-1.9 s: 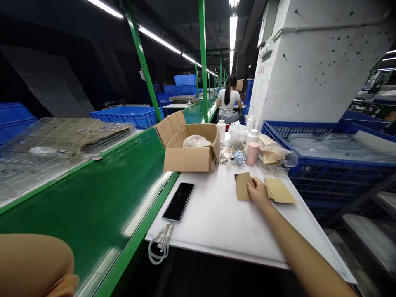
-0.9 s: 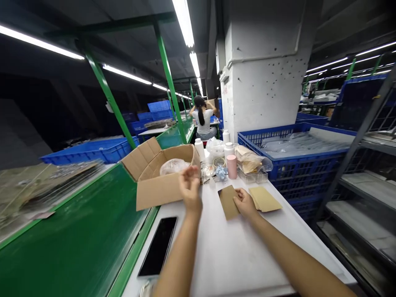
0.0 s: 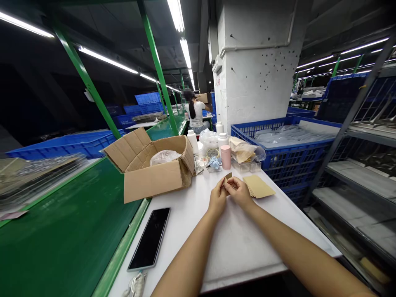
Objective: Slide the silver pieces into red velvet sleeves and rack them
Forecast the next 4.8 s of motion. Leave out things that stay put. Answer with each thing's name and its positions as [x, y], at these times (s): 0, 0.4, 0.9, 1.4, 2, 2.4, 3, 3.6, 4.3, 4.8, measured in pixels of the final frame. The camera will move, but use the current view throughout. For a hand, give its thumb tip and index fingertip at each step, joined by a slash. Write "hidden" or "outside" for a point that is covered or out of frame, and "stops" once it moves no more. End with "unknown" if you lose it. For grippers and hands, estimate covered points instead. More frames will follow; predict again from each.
red velvet sheet with tan paper backing: [228, 181] [228, 182] [227, 182] [218, 184] [217, 186] [222, 184] [221, 179] [219, 181] [221, 182] [222, 178]
left hand: [227, 185]/[227, 177] [224, 186]/[223, 180] [226, 189]/[226, 178] [217, 181]/[216, 178] [209, 179]/[208, 182] [212, 180]/[211, 183] [210, 179]/[209, 181] [209, 180]/[208, 183] [208, 179]/[206, 181] [211, 179]/[210, 182]
right hand: [225, 184]/[225, 184] [228, 181]/[229, 185] [226, 185]/[227, 188] [228, 184]/[229, 179] [226, 187]/[226, 189] [231, 180]/[231, 182] [228, 181]/[230, 184] [228, 182]/[229, 184] [229, 181]/[230, 184] [234, 178]/[238, 173]

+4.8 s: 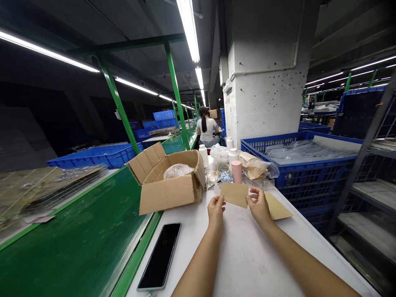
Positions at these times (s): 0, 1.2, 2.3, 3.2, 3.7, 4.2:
red velvet sheet with tan paper backing: [235, 195] [241, 199] [243, 209] stops
left hand: [224, 195]/[222, 198] [234, 199]/[234, 205] [239, 204]/[237, 205] [240, 204]/[237, 205] [241, 202]/[238, 205] [241, 201]/[238, 205]
right hand: [248, 195]/[251, 190] [236, 204]/[238, 205] [239, 202]/[241, 206] stops

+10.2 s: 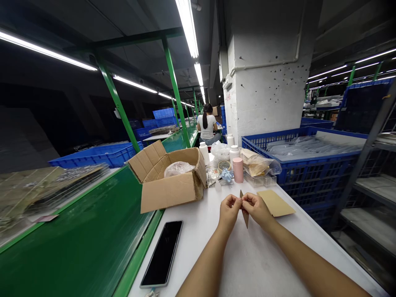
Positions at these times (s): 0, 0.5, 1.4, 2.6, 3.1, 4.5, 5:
left hand: [242, 199]/[240, 204] [241, 199]/[238, 205] [240, 200]/[238, 205] [240, 200]/[239, 205] [239, 199]/[239, 205] [249, 205]/[249, 198] [248, 208]/[248, 194]

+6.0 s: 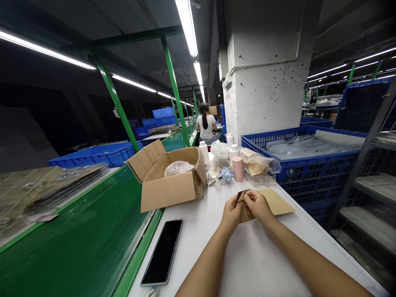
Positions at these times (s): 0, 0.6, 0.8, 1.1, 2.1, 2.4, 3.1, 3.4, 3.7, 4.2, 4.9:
left hand: [246, 202]/[248, 196] [242, 201]/[244, 193] [241, 200]/[244, 194] [241, 201]/[245, 194] [242, 199]/[247, 200] [241, 199]/[246, 205] [242, 199]/[244, 193] [242, 199]/[245, 194] [242, 199]/[246, 196] [242, 199]/[246, 197] [238, 195]/[242, 197]

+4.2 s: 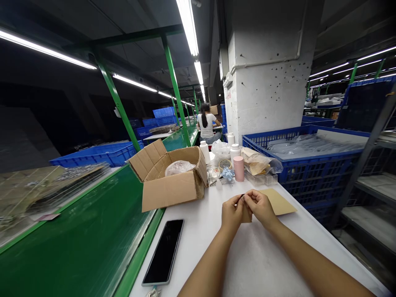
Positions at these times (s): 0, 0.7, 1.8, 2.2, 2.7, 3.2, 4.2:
red velvet sheet with tan paper backing: [244, 209] [244, 208] [237, 201] [237, 202] [238, 204] [237, 207] [222, 216]
left hand: [243, 199]/[247, 196] [239, 195]/[243, 196] [231, 192]/[231, 194] [226, 191]/[229, 196] [229, 192]/[228, 192] [225, 191]/[228, 195] [225, 193]/[230, 192]
right hand: [243, 195]/[245, 200] [244, 194]/[247, 197] [242, 199]/[241, 199] [241, 200]/[241, 201] [241, 200]/[241, 201] [238, 202]/[238, 203] [241, 198]/[242, 206]

